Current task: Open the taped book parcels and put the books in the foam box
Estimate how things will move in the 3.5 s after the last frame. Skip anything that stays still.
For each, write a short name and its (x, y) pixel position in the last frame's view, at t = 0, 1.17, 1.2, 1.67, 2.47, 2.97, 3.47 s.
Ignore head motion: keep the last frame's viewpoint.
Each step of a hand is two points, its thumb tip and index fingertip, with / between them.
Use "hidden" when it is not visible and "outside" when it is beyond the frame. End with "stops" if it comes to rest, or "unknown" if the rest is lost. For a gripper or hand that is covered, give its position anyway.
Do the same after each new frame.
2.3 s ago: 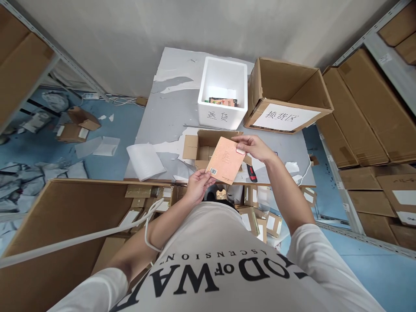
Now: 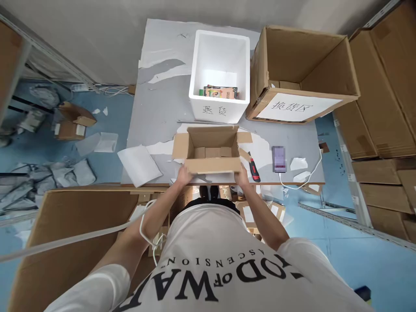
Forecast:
taped cardboard parcel with white label: (213, 149) (211, 160) (211, 160) (212, 151) stops
red and black utility knife: (254, 169) (254, 169) (254, 169) (253, 166) (253, 160) (203, 148) (223, 150)
left hand: (196, 170)/(196, 166) (191, 161)/(190, 162) (191, 160)/(190, 161) (193, 149)/(191, 156) (205, 162)/(204, 157) (206, 167)/(204, 156) (205, 166)/(204, 156)
right hand: (233, 166)/(232, 161) (236, 162)/(238, 168) (236, 161)/(238, 168) (233, 150)/(235, 157) (254, 168)/(258, 161) (208, 152)/(199, 147) (229, 154)/(219, 150)

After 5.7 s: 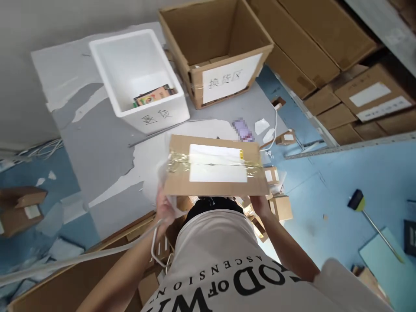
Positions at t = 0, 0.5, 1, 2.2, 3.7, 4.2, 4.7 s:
taped cardboard parcel with white label: hidden (273, 197) (260, 195) hidden hidden hidden hidden
small taped cardboard parcel with white labels: hidden hidden hidden outside (195, 258) (194, 255) outside

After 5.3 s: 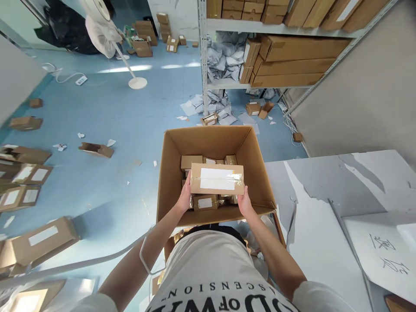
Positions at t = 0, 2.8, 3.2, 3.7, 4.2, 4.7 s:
small taped cardboard parcel with white labels: (217, 179) (336, 271) (345, 274) (329, 266) (318, 261) (346, 273)
left hand: (186, 184)/(192, 169) (312, 247)/(312, 236) (332, 243)/(320, 239) (318, 237)/(306, 236) (293, 236)/(298, 233) (331, 245)/(313, 238)
right hand: (247, 186)/(239, 177) (330, 299)/(336, 297) (359, 311)/(343, 307) (343, 301)/(327, 292) (308, 289)/(315, 285) (361, 311)/(344, 306)

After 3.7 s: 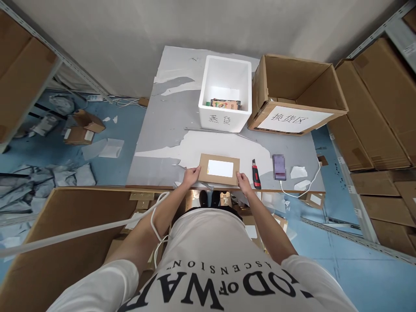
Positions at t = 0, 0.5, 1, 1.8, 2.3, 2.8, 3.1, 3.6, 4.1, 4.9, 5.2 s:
small taped cardboard parcel with white labels: (219, 170) (219, 171) (221, 165) (220, 165) (220, 166) (219, 167) (219, 168) (221, 159) (220, 163) stops
red and black utility knife: (256, 174) (256, 174) (256, 174) (256, 174) (256, 174) (256, 174) (256, 174) (256, 174) (256, 174) (226, 164) (214, 160)
left hand: (200, 167)/(201, 173) (199, 184)/(201, 174) (202, 167)/(200, 171) (202, 178)/(202, 171) (201, 166)/(200, 168) (197, 169)/(200, 171) (201, 182)/(203, 175) (201, 159)/(200, 166) (206, 166)/(203, 167) (213, 176)/(219, 169) (211, 178)/(218, 171)
right hand: (237, 173)/(235, 177) (233, 189)/(233, 179) (240, 168)/(240, 174) (234, 181)/(234, 173) (239, 171)/(239, 176) (242, 172)/(238, 176) (235, 184)/(235, 178) (240, 165)/(242, 171) (240, 168)/(239, 172) unknown

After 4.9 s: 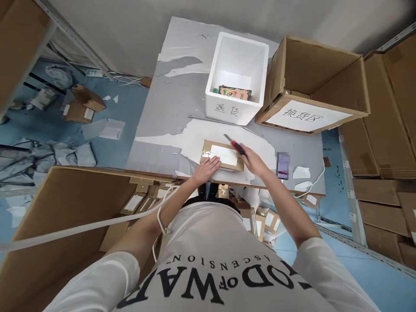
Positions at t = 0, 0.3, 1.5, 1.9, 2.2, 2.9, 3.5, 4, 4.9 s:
red and black utility knife: (231, 159) (218, 154) (268, 167) (255, 172) (256, 172) (256, 185) (249, 174) (252, 157) (251, 161)
left hand: (214, 169)/(221, 163) (212, 170)/(220, 165) (218, 170)/(222, 160) (223, 170)/(224, 146) (225, 169)/(224, 146) (225, 170)/(224, 146) (206, 145)/(206, 140) (205, 158)/(205, 154) (202, 156)/(203, 149)

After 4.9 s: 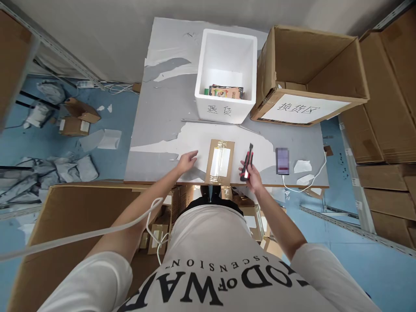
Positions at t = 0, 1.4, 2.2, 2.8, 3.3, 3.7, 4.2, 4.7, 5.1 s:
small taped cardboard parcel with white labels: (220, 162) (220, 162) (220, 151) (219, 150) (221, 147) (221, 147) (219, 148) (218, 149) (219, 145)
red and black utility knife: (247, 163) (252, 145) (252, 160) (250, 178) (260, 164) (253, 158) stops
left hand: (199, 161)/(199, 153) (204, 165)/(196, 144) (215, 164)/(215, 137) (215, 162)/(212, 136) (215, 162)/(213, 138) (213, 159)/(216, 152) (210, 159)/(215, 154) (209, 160)/(215, 155) (209, 159)/(212, 152)
right hand: (247, 164)/(246, 162) (251, 149)/(250, 148) (251, 168)/(250, 157) (247, 185)/(243, 175) (258, 172)/(262, 163) (251, 170)/(255, 159) (237, 146)/(237, 135) (225, 149)/(223, 138) (228, 129)/(230, 134)

